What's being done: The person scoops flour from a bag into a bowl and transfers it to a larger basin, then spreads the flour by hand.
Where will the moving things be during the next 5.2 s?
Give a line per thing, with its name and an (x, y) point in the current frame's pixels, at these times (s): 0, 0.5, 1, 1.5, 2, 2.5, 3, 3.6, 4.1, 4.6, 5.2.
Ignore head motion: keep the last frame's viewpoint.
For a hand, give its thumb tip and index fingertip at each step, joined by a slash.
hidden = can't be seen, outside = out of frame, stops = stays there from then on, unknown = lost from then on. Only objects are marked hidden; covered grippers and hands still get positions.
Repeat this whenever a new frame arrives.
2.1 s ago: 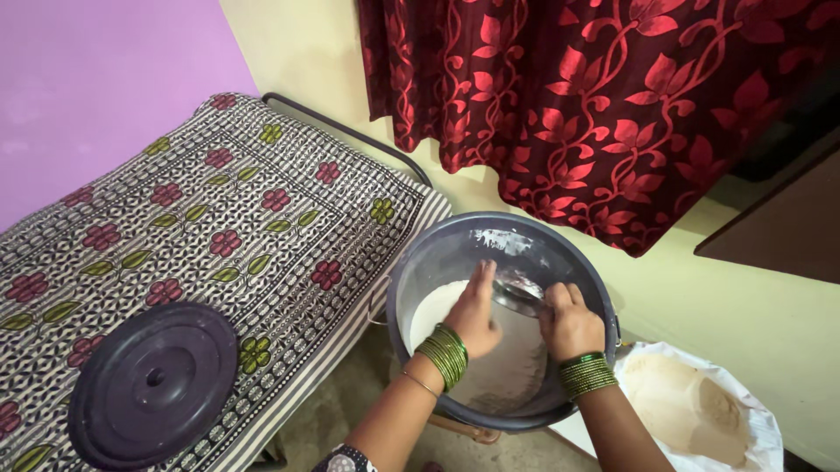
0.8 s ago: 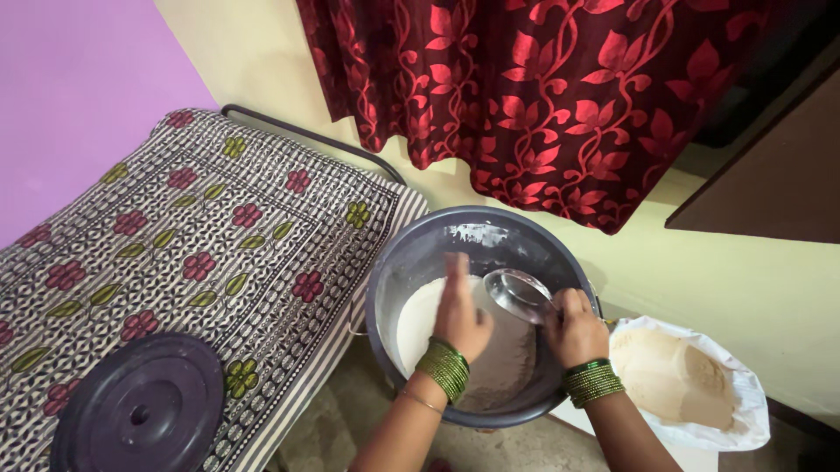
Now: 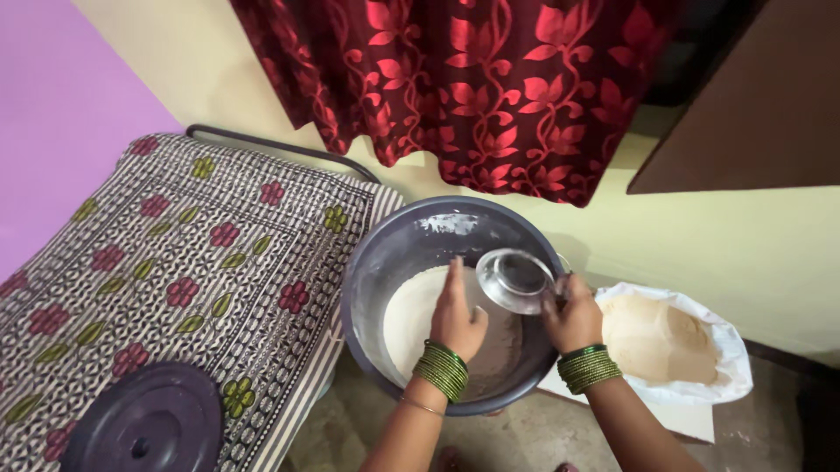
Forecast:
small steel bowl: (514, 281) (608, 274) (670, 322) (633, 341) (636, 336) (610, 323) (595, 325) (608, 327) (598, 343) (617, 333) (649, 327)
left hand: (477, 308)/(452, 257) (536, 312)/(507, 254) (606, 340)/(596, 277) (588, 366)/(580, 308) (591, 365)/(577, 311) (588, 367)/(571, 317) (591, 370)/(573, 319) (586, 368)/(564, 320) stops
right hand: (546, 293)/(560, 288) (630, 300)/(651, 298) (694, 344)/(716, 347) (657, 353)/(672, 339) (646, 350)/(665, 328) (621, 331)/(636, 313) (612, 321)/(616, 313) (640, 329)/(628, 311) (628, 335)/(620, 322) (645, 343)/(655, 325) (668, 349)/(688, 340)

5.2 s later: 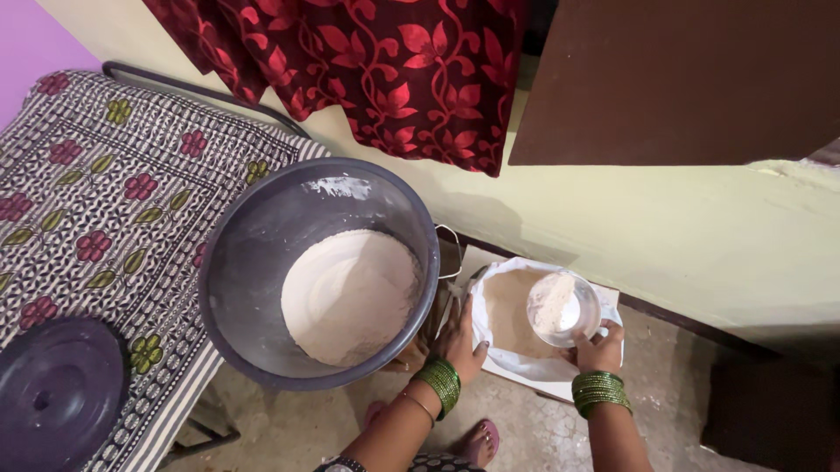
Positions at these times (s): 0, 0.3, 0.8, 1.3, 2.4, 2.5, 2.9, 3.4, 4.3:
small steel bowl: (563, 308) (557, 310) (547, 306) (548, 308) (549, 286) (543, 284) (523, 272) (501, 252) (410, 234)
left hand: (484, 346)/(465, 293) (484, 344)/(464, 290) (487, 347)/(468, 292) (492, 348)/(476, 292) (503, 341)/(478, 273) (494, 335)/(467, 267) (451, 313)/(412, 248) (381, 301)/(334, 246) (298, 303)/(245, 260)
right hand: (576, 331)/(599, 323) (566, 331)/(590, 324) (558, 327)/(583, 320) (563, 328)/(586, 319) (567, 310)/(590, 301) (562, 308)/(586, 298) (542, 296)/(567, 284) (519, 277)/(545, 263) (430, 249)/(452, 230)

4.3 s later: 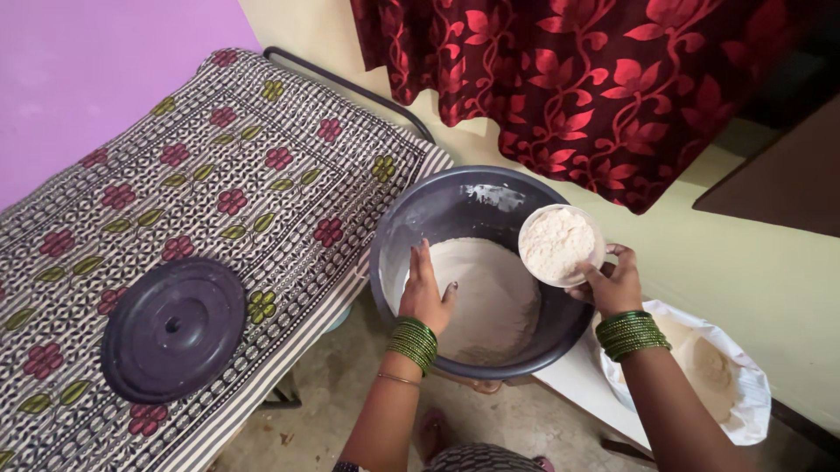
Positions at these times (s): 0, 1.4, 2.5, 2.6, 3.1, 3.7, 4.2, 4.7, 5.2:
small steel bowl: (560, 245) (506, 253) (502, 249) (500, 248) (495, 234) (497, 235) (489, 235) (475, 249) (473, 252)
left hand: (453, 287)/(418, 238) (436, 279)/(417, 230) (438, 276)/(421, 228) (438, 276)/(421, 228) (438, 275)/(422, 229) (437, 277)/(420, 229) (440, 273)/(433, 248) (457, 245)/(460, 245) (462, 258)/(461, 258)
right hand: (583, 263)/(605, 251) (524, 266)/(544, 250) (523, 254)/(531, 245) (522, 254)/(529, 245) (518, 249)/(524, 243) (521, 248)/(524, 242) (513, 246)/(522, 243) (497, 265)/(499, 255) (521, 257)/(520, 232)

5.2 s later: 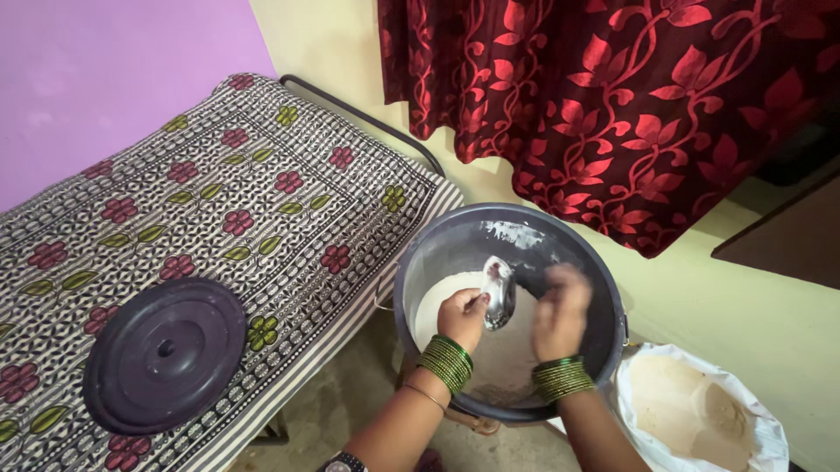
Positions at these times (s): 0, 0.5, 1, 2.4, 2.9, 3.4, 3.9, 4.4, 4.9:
small steel bowl: (497, 291) (503, 300) (501, 301) (501, 312) (532, 306) (579, 315) (694, 351) (701, 402) (670, 397)
left hand: (487, 298)/(484, 297) (492, 304)/(489, 302) (491, 307)/(489, 303) (486, 307)/(485, 305) (515, 316)/(515, 314) (594, 358)/(591, 348) (637, 356)/(643, 326) (668, 400)/(673, 373) (634, 406)/(634, 368)
right hand: (553, 301)/(555, 276) (534, 318)/(524, 289) (569, 309)/(582, 277) (571, 316)/(581, 287) (556, 314)/(553, 309) (605, 335)/(604, 327) (727, 381)/(734, 373) (719, 429)/(737, 425) (679, 413)/(692, 399)

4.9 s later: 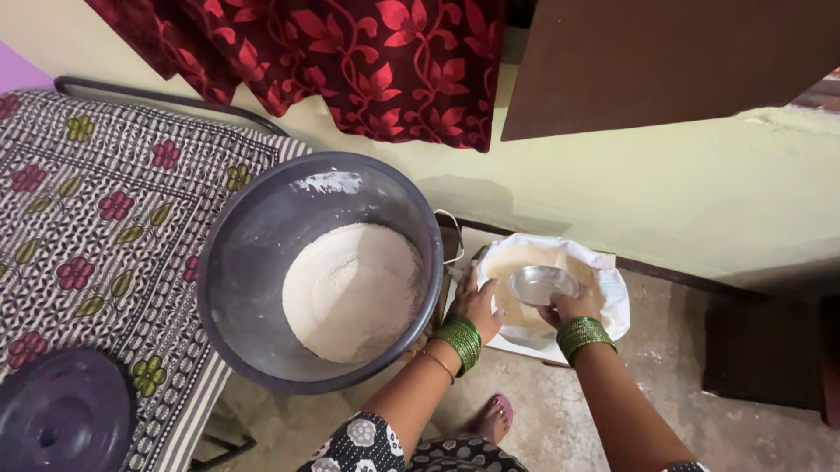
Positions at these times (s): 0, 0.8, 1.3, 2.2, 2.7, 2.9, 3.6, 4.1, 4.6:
small steel bowl: (543, 286) (522, 285) (537, 276) (548, 271) (540, 281) (548, 284) stops
left hand: (502, 313)/(495, 277) (501, 310)/(493, 274) (501, 312)/(493, 275) (499, 310)/(488, 273) (497, 309)/(488, 271) (498, 309)/(485, 269) (498, 311)/(478, 264) stops
right hand: (551, 298)/(563, 279) (540, 297)/(538, 302) (548, 283)/(543, 284) (558, 279)/(573, 269) (559, 289)/(565, 283) (569, 304)/(585, 276) (573, 303)/(586, 279) (568, 305)/(584, 282) (565, 308)/(579, 290)

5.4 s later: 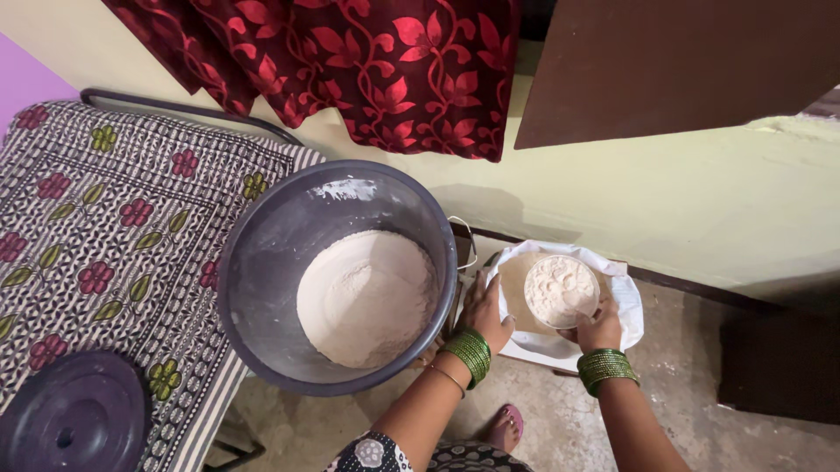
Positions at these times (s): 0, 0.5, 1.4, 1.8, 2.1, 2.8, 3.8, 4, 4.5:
small steel bowl: (562, 291) (570, 277) (537, 244) (477, 232) (431, 233) (397, 262) (359, 274) (359, 269) (357, 258)
left hand: (511, 320)/(494, 272) (530, 314)/(511, 264) (497, 301)/(465, 246) (417, 292)/(376, 245) (362, 293)/(321, 254) (322, 302)/(286, 269) (313, 300)/(280, 269) stops
right hand: (578, 315)/(592, 298) (588, 293)/(600, 280) (563, 265)/(573, 242) (507, 250)/(513, 227) (458, 247)/(465, 222) (417, 271)/(421, 243) (382, 271)/(377, 258) (380, 268)/(376, 255) (377, 257)/(379, 246)

